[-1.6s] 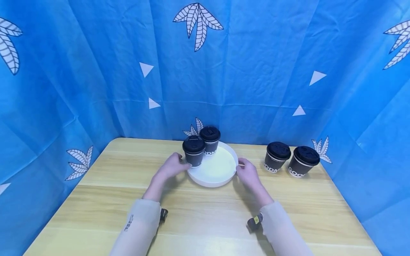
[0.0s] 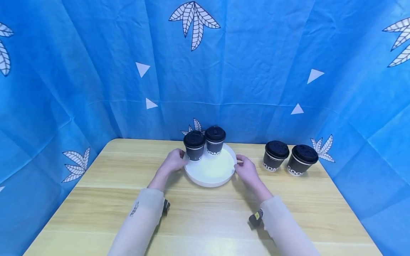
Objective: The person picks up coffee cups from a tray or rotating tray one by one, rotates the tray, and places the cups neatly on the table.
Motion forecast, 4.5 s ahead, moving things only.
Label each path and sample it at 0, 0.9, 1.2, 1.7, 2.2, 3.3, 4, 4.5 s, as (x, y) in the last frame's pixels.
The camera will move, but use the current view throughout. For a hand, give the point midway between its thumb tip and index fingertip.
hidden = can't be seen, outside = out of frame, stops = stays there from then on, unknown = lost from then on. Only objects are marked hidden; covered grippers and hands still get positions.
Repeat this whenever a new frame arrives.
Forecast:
black lidded coffee cup: (215, 140) (219, 142) (221, 143) (223, 144) (225, 145) (227, 151) (228, 152) (228, 154)
black lidded coffee cup: (195, 146) (198, 142) (199, 141) (201, 141) (204, 140) (210, 139) (213, 139) (214, 140)
right hand: (234, 160) (232, 167) (231, 168) (233, 161) (233, 163) (230, 170) (232, 163) (231, 165)

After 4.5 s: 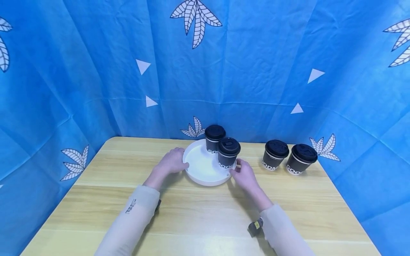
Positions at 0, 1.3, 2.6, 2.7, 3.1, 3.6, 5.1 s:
black lidded coffee cup: (228, 153) (228, 153) (229, 153) (229, 153) (229, 154) (228, 153) (240, 154)
right hand: (231, 164) (232, 155) (227, 154) (227, 155) (227, 155) (226, 154) (238, 155)

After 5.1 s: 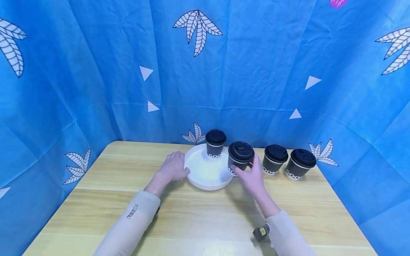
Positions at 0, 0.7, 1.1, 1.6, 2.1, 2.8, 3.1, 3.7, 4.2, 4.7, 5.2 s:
black lidded coffee cup: (240, 158) (248, 162) (253, 165) (262, 169) (270, 174) (282, 177) (289, 178) (303, 181) (311, 184) (315, 186) (318, 188)
right hand: (238, 159) (247, 163) (251, 165) (260, 170) (269, 174) (282, 178) (289, 178) (303, 181) (312, 185) (318, 187) (321, 188)

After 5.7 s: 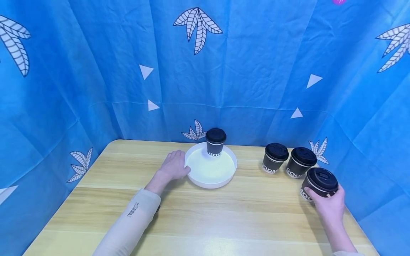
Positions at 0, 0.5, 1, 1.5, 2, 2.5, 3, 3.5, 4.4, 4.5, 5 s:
right hand: (322, 185) (327, 178) (325, 169) (303, 159) (278, 155) (261, 154) (245, 156) (236, 162) (233, 168) stops

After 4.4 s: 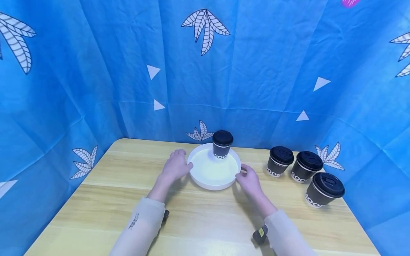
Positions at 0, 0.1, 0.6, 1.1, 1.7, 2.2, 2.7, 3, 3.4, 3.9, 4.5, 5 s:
black lidded coffee cup: (222, 144) (223, 144) (224, 146) (226, 146) (229, 148) (231, 150) (232, 152) (232, 153) (232, 154) (233, 156) stops
right hand: (237, 170) (237, 171) (236, 173) (240, 167) (237, 170) (236, 173) (239, 169) (238, 167) (237, 169) (236, 173) (239, 167) (239, 158)

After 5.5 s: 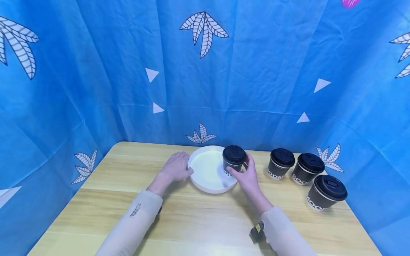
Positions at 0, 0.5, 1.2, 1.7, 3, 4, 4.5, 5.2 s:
black lidded coffee cup: (234, 161) (234, 161) (233, 161) (233, 161) (241, 160) (249, 163) (252, 165) (258, 170)
right hand: (235, 160) (233, 160) (232, 161) (232, 161) (239, 159) (247, 161) (251, 164) (258, 169)

